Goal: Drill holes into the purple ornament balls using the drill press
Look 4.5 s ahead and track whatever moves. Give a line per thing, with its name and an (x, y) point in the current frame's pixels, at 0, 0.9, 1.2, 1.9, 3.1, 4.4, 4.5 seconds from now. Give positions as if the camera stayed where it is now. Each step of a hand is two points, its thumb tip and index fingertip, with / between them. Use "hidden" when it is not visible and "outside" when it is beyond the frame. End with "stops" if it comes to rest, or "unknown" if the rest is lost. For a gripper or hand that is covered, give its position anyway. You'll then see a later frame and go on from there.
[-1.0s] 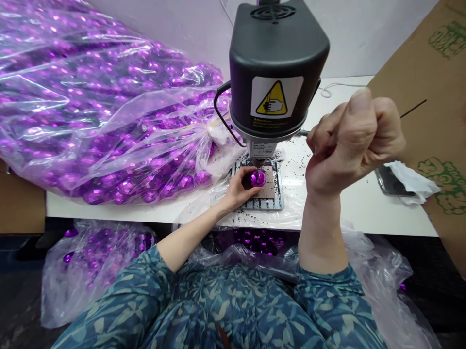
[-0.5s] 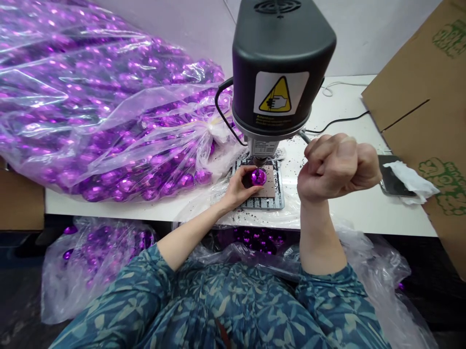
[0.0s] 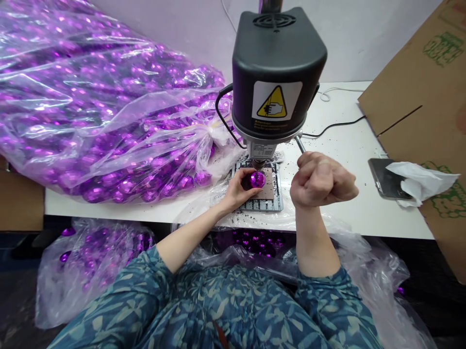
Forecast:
shiny purple ornament ball: hidden hidden hidden hidden (239, 170) (257, 180) (257, 179)
metal drill press feed lever: (301, 147) (306, 131) (304, 130) (307, 132) (304, 134) (304, 138) (303, 140)
left hand: (263, 188)/(255, 172) (200, 174)/(211, 165) (211, 175)/(211, 175) (212, 166)/(218, 155) (233, 162)/(236, 162) (260, 188)/(255, 171) (260, 189)/(255, 171)
right hand: (319, 159)/(320, 183) (367, 62)/(336, 123) (366, 66)/(340, 128) (360, 79)/(335, 135) (358, 89)/(337, 142) (349, 117)/(333, 161) (340, 131)/(332, 167)

